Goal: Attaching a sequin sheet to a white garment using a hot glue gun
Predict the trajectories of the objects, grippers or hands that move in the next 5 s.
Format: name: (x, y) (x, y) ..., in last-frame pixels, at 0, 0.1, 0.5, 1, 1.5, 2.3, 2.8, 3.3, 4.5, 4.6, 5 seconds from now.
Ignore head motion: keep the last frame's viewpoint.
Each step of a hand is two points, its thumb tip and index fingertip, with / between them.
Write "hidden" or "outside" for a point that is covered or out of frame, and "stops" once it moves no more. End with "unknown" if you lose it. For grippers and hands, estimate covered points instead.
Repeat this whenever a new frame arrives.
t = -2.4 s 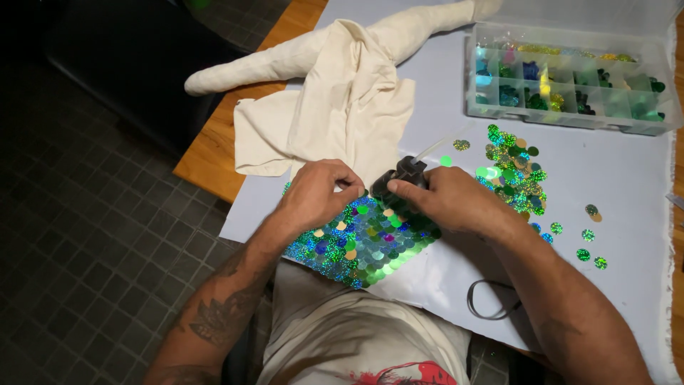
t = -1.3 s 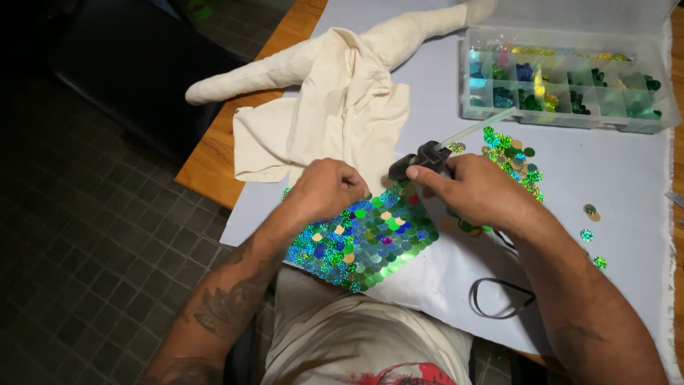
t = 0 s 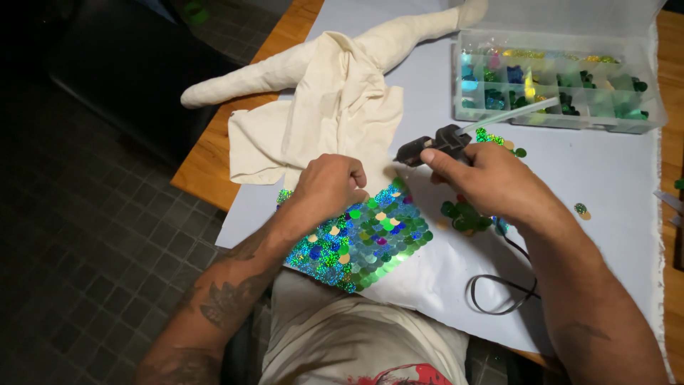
black hot glue gun: (438, 147) (445, 144) (453, 141) (411, 170) (403, 179) (410, 170) (420, 158) (431, 138) (511, 100) (516, 100) (498, 109)
green sequin: hidden hidden (382, 191) (359, 182) (365, 194) (372, 195) (373, 195) hidden hidden hidden hidden
left hand: (362, 196)/(363, 187) (364, 193)/(366, 189) (387, 199)/(386, 193) (356, 182)/(359, 181) (358, 187)/(360, 188) (366, 189)/(369, 190) (371, 190)/(370, 190) (371, 191)/(366, 190) (418, 158)/(441, 156) (429, 164)/(445, 163) (427, 168)/(432, 160)
right hand: (422, 158)/(437, 188) (424, 154)/(444, 189) (436, 150)/(453, 186) (399, 178)/(423, 203) (391, 184)/(422, 212) (396, 180)/(425, 206) (406, 168)/(423, 197) (413, 143)/(435, 183) (497, 105)/(483, 147) (501, 105)/(488, 147) (487, 113)/(477, 152)

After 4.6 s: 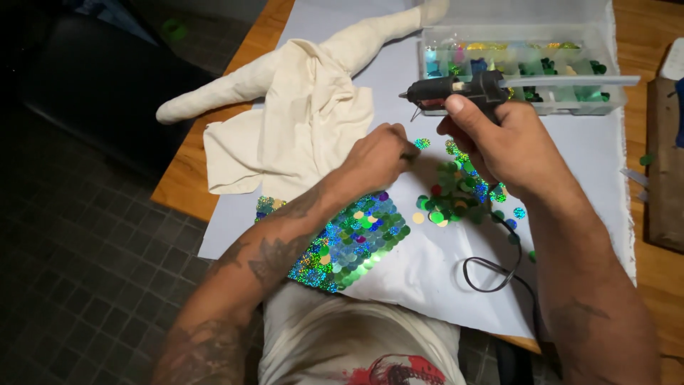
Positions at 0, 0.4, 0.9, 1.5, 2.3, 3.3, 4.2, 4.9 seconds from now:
black hot glue gun: (466, 91) (450, 100) (430, 122) (367, 167) (362, 169) (418, 144) (409, 151) (426, 134)
green sequin: (408, 158) (406, 159) (367, 159) (329, 173) (339, 153) (354, 176) (355, 196) hidden
left hand: (401, 159)/(416, 157) (400, 163)/(405, 155) (362, 163)/(368, 159) (323, 175)/(327, 171) (332, 146)/(337, 148) (350, 175)/(350, 172) (351, 196)/(351, 194) (352, 193)/(353, 194)
right hand: (452, 97)/(446, 138) (439, 105)/(436, 144) (414, 129)/(433, 163) (356, 173)/(383, 195) (348, 175)/(380, 198) (404, 160)/(436, 193) (393, 158)/(425, 194) (414, 143)/(429, 182)

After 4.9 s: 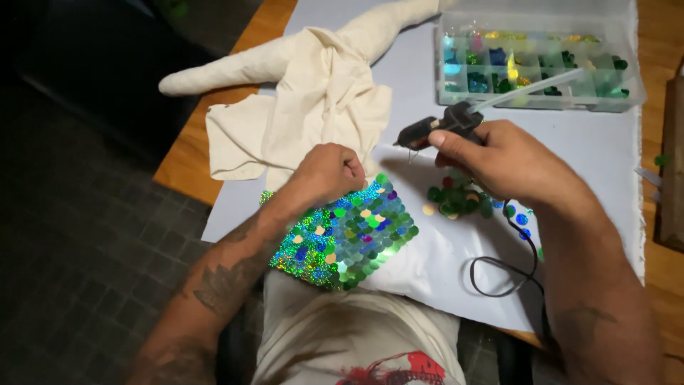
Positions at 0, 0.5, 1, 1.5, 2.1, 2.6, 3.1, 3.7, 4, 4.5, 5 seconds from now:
black hot glue gun: (445, 126) (513, 92) (516, 92) (422, 141) (393, 163) (393, 166) (409, 153) (436, 137) (461, 122) (522, 92) (473, 122)
green sequin: hidden hidden hidden (364, 156) (359, 179) (361, 182) (367, 184) hidden hidden hidden hidden
purple sequin: hidden hidden hidden hidden hidden hidden hidden (388, 163) (388, 163) (380, 166) (372, 168)
left hand: (361, 185)/(363, 186) (406, 158)/(418, 152) (445, 176)/(449, 183) (363, 154)/(368, 147) (353, 180)/(356, 176) (354, 180)/(358, 180) (362, 181)/(363, 181) (360, 183)/(362, 181) (369, 156)/(376, 156) (391, 164)/(388, 147) (391, 159)/(390, 162)
right hand: (432, 134)/(444, 176) (502, 99)/(511, 154) (503, 102)/(510, 155) (409, 152)/(434, 181) (378, 172)/(407, 199) (382, 177)/(413, 200) (397, 166)/(424, 190) (416, 152)/(445, 184) (449, 127)/(470, 168) (506, 97)/(507, 144) (455, 131)/(474, 171)

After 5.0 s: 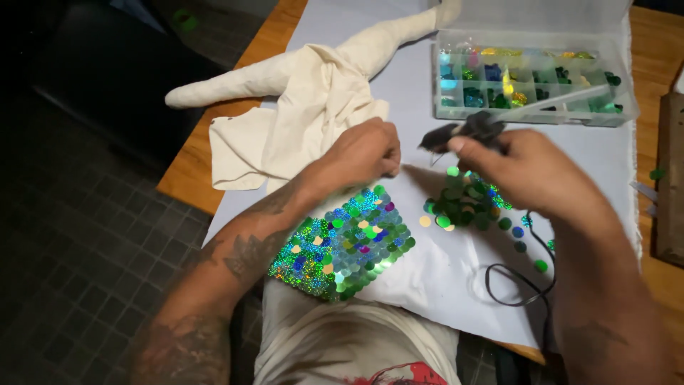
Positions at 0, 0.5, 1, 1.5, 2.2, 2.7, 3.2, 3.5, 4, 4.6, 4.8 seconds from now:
black hot glue gun: (468, 133) (400, 168) (399, 171) (407, 163) (414, 162) (429, 152) (446, 138) (491, 105) (595, 72) (625, 65) (616, 72)
purple sequin: (371, 176) (362, 178) (360, 182) (365, 189) (370, 191) (369, 189) (369, 188) (369, 188) hidden hidden hidden
left hand: (390, 168)/(389, 170) (358, 179)/(360, 173) (357, 182)/(360, 175) (363, 182)/(367, 181) (366, 187)/(370, 183) (366, 191)/(366, 186) (344, 187)/(365, 190) (327, 197)/(368, 187) (453, 156)/(456, 155) (449, 215)/(463, 201) (453, 200)/(461, 203)
right hand: (451, 141)/(469, 180) (384, 177)/(408, 202) (388, 177)/(415, 204) (395, 167)/(421, 195) (402, 170)/(426, 196) (413, 164)/(437, 195) (427, 151)/(447, 186) (479, 113)/(473, 151) (580, 74)/(556, 120) (614, 68)/(570, 91) (604, 74)/(566, 117)

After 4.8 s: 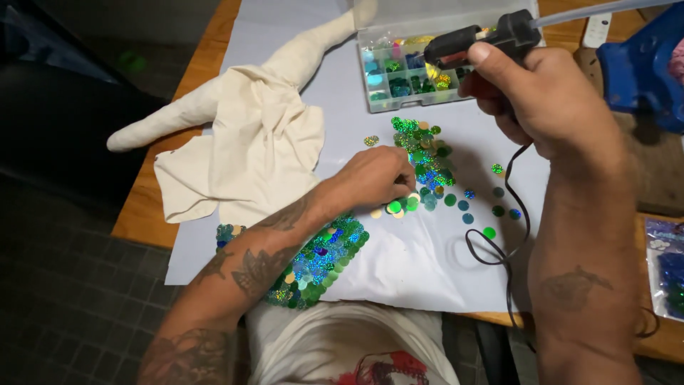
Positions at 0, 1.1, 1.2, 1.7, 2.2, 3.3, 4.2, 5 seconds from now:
black hot glue gun: (489, 43) (468, 53) (470, 54) (420, 86) (336, 164) (349, 153) (370, 108) (364, 111)
teal sequin: hidden hidden hidden (359, 167) (304, 187) (314, 181) (326, 181) (326, 191)
left hand: (399, 187)/(407, 189) (404, 182)/(413, 165) (404, 181)/(413, 169) (354, 165)/(357, 167) (302, 185)/(306, 190) (310, 181)/(313, 185) (323, 176)/(327, 177) (317, 178)/(314, 186)
right hand: (478, 46)/(464, 91) (456, 58)/(451, 105) (454, 59)/(449, 105) (406, 97)/(420, 136) (326, 175)/(353, 195) (336, 164)/(370, 179) (350, 147)/(352, 129) (349, 144)/(349, 131)

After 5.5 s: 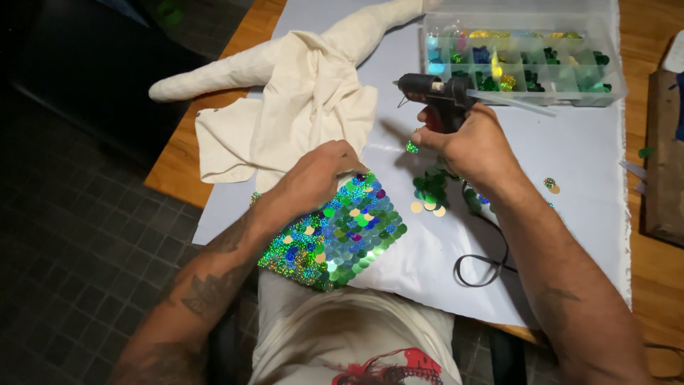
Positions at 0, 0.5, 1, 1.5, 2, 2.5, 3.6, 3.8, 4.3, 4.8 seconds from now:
black hot glue gun: (438, 95) (430, 99) (458, 120) (475, 130) (410, 175) (430, 167) (428, 163) (451, 148) (429, 169) (459, 153)
white garment with sequin scales: (302, 148) (302, 148) (305, 173) (320, 159) (307, 142) (307, 136) (307, 154) (306, 159) (316, 157) (316, 152)
long stuffed white fabric piece: (271, 63) (271, 63) (271, 63) (271, 63) (271, 63) (271, 63) (271, 63) (271, 63) (265, 52) (243, 66)
teal sequin: (369, 175) (366, 176) (352, 126) stops
left hand: (354, 167)/(365, 169) (347, 175)/(368, 174) (350, 153)/(362, 145) (355, 113)/(355, 100) (298, 161)/(336, 164) (299, 179)/(337, 172) (272, 196)/(271, 182) (265, 142)/(264, 127) (296, 68)/(277, 40) (280, 75)/(250, 28)
right hand: (413, 131)/(418, 116) (403, 137)/(407, 123) (442, 154)/(455, 147) (453, 149)/(452, 161) (394, 183)/(395, 182) (416, 179)/(405, 182) (408, 178)/(402, 178) (424, 164)/(413, 169) (415, 181)/(401, 190) (440, 166)/(426, 168)

